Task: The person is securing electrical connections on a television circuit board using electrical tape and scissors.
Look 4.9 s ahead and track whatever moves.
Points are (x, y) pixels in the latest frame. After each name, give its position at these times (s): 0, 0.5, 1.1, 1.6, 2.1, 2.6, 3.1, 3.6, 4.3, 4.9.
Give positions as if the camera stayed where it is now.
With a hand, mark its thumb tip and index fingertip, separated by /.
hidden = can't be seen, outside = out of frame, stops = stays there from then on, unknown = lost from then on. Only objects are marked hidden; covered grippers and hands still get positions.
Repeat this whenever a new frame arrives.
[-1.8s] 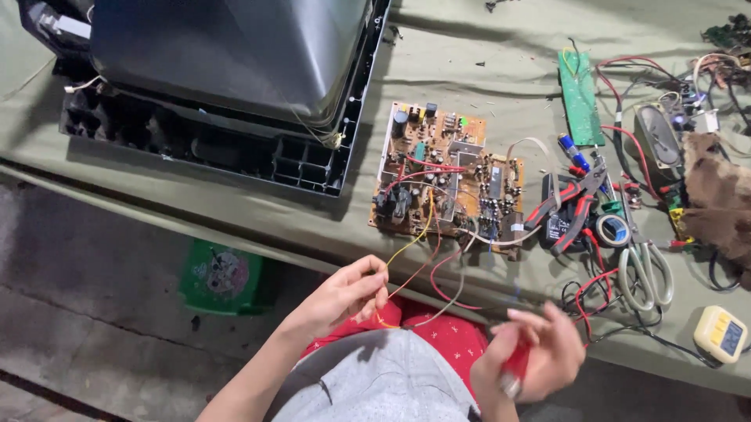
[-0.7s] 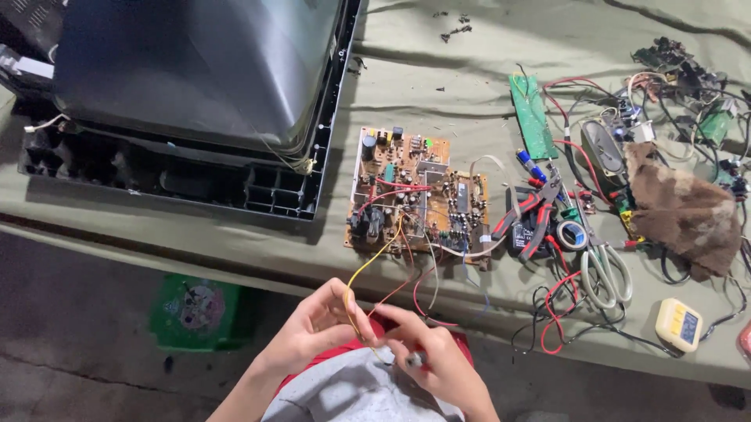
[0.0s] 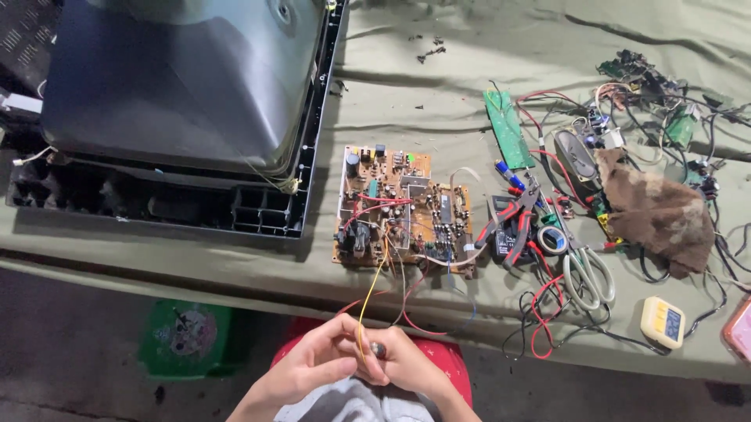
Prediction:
red lighter: (377, 349) (429, 370) (481, 390) (408, 370) (379, 412) outside (462, 347) (560, 347) (412, 391) (461, 377)
orange wire: (381, 292) (375, 293) (379, 297) (313, 270) (351, 280) (344, 279) (319, 273) (322, 271) (365, 298) (354, 282)
spliced yellow and white wire: (360, 326) (373, 342) (410, 349) (385, 344) (332, 363) (327, 361) (285, 353) (284, 350) (328, 304) (319, 312)
spliced thin red and blue wire: (444, 333) (444, 333) (444, 333) (444, 333) (444, 333) (444, 333) (444, 333) (497, 369) (451, 335) (427, 330)
left hand: (356, 359)/(364, 347) (340, 334)/(375, 329) (343, 347)/(362, 349) (249, 307)/(266, 309) (318, 316)/(340, 325) (312, 333)/(334, 330) (283, 313)/(301, 306) (284, 309)/(301, 303) (322, 322)/(339, 332) (304, 320)/(329, 311)
right hand: (354, 360)/(366, 363) (396, 366)/(381, 373) (456, 400)/(419, 378) (415, 373)/(395, 367) (373, 386)/(336, 373) (368, 401)/(347, 377) (457, 319)/(455, 295) (529, 322)/(520, 308) (390, 365)/(379, 346) (437, 345)/(420, 337)

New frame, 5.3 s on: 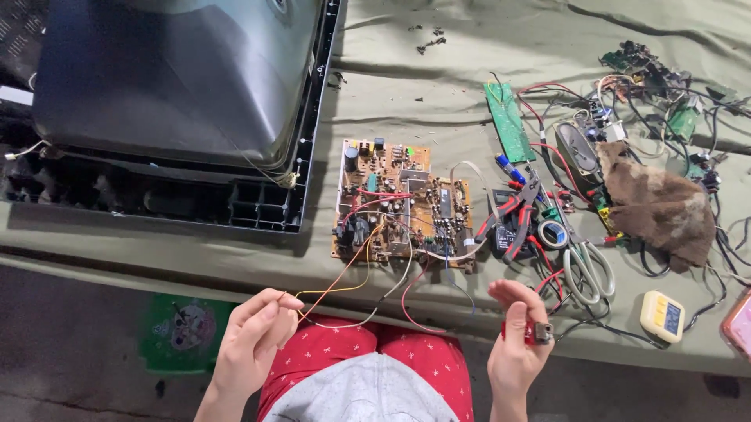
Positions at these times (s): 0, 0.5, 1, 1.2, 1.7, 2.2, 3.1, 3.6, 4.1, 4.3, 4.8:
red lighter: (532, 333) (506, 329) (361, 361) (388, 348) (555, 382) (519, 393) (449, 416) (608, 291) (522, 38) (489, 69) (538, 83)
orange wire: (341, 273) (330, 276) (319, 273) (310, 277) (317, 279) (397, 289) (388, 288) (337, 277) (347, 269) (368, 274) (380, 261)
spliced yellow and white wire: (300, 309) (308, 314) (303, 312) (334, 338) (453, 358) (356, 365) (378, 384) (465, 241) (476, 46) (468, 77) (489, 131)
left hand: (275, 304)/(302, 307) (246, 303)/(272, 297) (223, 302)/(247, 303) (221, 300)/(243, 301) (229, 297)/(252, 300) (370, 363)/(387, 363) (351, 353)/(366, 335) (260, 322)/(284, 307) (311, 329)/(337, 322) (319, 321)/(345, 326) (325, 285)/(346, 296)
right hand: (520, 301)/(507, 286) (487, 301)/(470, 291) (369, 334)/(344, 308) (379, 330)/(376, 317) (522, 382)/(494, 394) outside (408, 403)/(385, 405) (569, 281)/(561, 270) (490, 46)/(480, 51) (469, 82)/(455, 71) (520, 101)/(511, 86)

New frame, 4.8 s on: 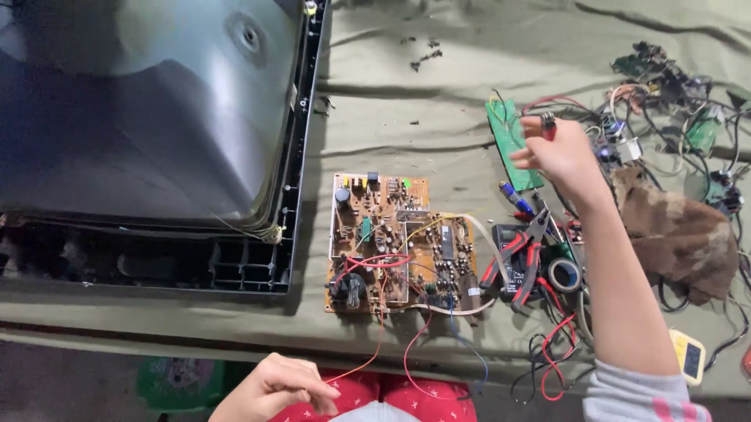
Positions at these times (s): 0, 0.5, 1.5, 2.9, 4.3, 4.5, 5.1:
red lighter: (548, 127) (503, 390) (497, 275) (515, 134) (466, 313) (479, 300) (499, 278)
orange wire: (375, 352) (358, 341) (344, 343) (342, 335) (336, 332) (332, 329) (322, 333)
spliced yellow and white wire: (493, 176) (447, 314) (447, 314) (447, 314) (423, 260) (428, 183) (498, 162)
spliced thin red and blue wire: (458, 397) (458, 397) (479, 329) (471, 147) (499, 180) stops
left hand: (313, 392)/(339, 397) (263, 344)/(284, 338) (274, 357)/(300, 355) (301, 350)/(324, 350) (303, 366)/(319, 361) (290, 360)/(307, 353) (267, 374)/(281, 390)
right hand: (528, 148)/(517, 126) (498, 359)/(466, 335) (499, 249)/(492, 251) (487, 143)/(477, 134) (433, 301)/(421, 257) (445, 292)/(446, 241) (467, 271)/(471, 224)

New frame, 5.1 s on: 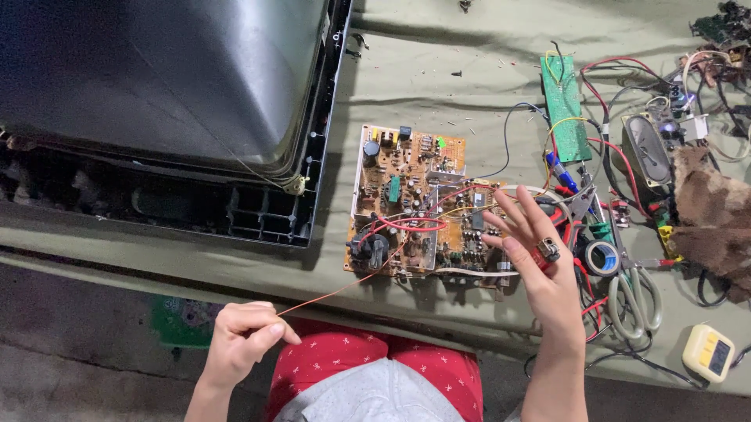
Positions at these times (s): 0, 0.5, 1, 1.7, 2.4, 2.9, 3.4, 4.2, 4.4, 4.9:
red lighter: (547, 252) (552, 264) (488, 305) (419, 302) (420, 294) (408, 307) stops
orange wire: (343, 290) (349, 287) (335, 301) (376, 350) (400, 276) (390, 277) (396, 274) stops
spliced yellow and white wire: (569, 120) (487, 252) (361, 330) stops
left hand: (284, 325)/(298, 342) (275, 313)/(297, 318) (266, 342)/(285, 357) (356, 383)/(369, 408) (353, 292)/(373, 292) (378, 272)/(394, 263) (388, 274)/(398, 268) stops
right hand: (510, 242)/(521, 189) (505, 253)/(489, 227) (458, 294)/(463, 288) (393, 288)/(387, 274) (398, 287)/(393, 285) (391, 298)/(388, 298) stops

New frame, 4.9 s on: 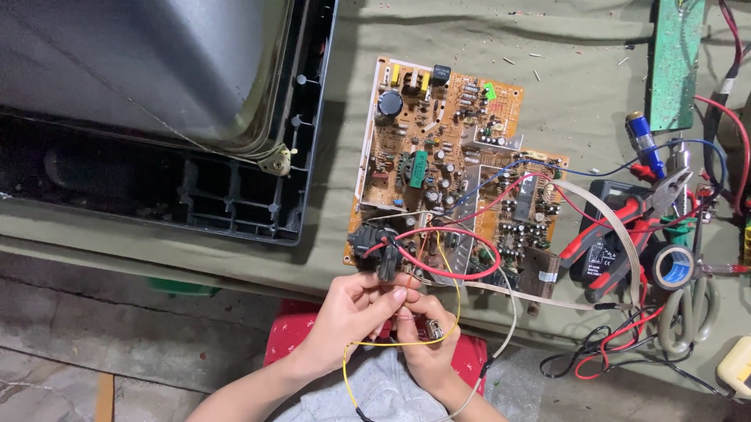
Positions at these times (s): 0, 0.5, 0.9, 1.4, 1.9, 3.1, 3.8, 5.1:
red lighter: (427, 329) (428, 330) (460, 330) (515, 324) (530, 286) (667, 232) (650, 184) (650, 184)
orange wire: (411, 279) (410, 280) (406, 321) (411, 334) (433, 319) (335, 352) (303, 397) (462, 354)
thick red looped cable: (447, 252) (447, 252) (447, 252) (447, 252) (447, 252) (447, 252) (447, 252) (437, 296)
left hand: (403, 292)/(414, 285) (401, 294)/(410, 286) (400, 291)/(411, 293) (400, 293)/(413, 295) (418, 327)/(425, 326) (268, 376)/(293, 318) (186, 374)/(192, 357) (304, 289)/(318, 304)
right hand: (403, 312)/(402, 304) (402, 313)/(402, 306) (437, 320)/(420, 307) (504, 305)/(500, 311) (521, 280)/(516, 292) (668, 254)/(735, 222) (729, 294)/outside (471, 341)/(462, 324)

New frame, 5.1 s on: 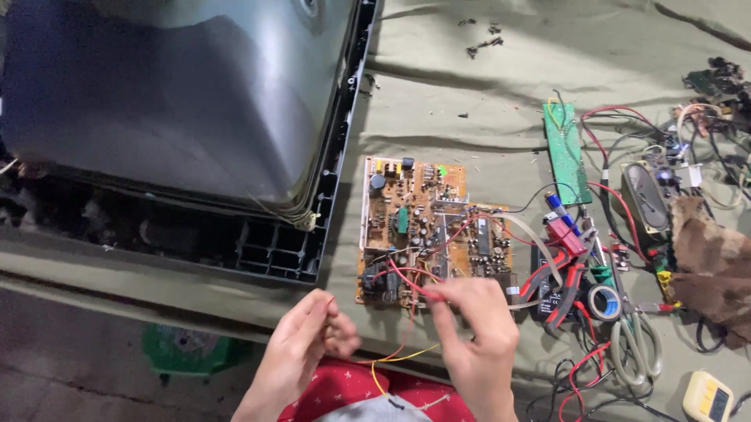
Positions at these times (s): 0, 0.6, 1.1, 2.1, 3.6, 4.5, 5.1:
orange wire: (408, 328) (408, 328) (408, 328) (401, 333) (445, 417) (441, 418) outside
thick red looped cable: (413, 281) (379, 316) (389, 309) (421, 298) stops
left hand: (324, 302)/(333, 317) (361, 296)/(370, 304) (361, 307)/(374, 300) (353, 356)/(367, 363) outside/(438, 416) outside outside
right hand: (434, 300)/(428, 291) (378, 359)/(370, 334) (364, 351)/(361, 339) (457, 372)/(459, 350) outside outside outside

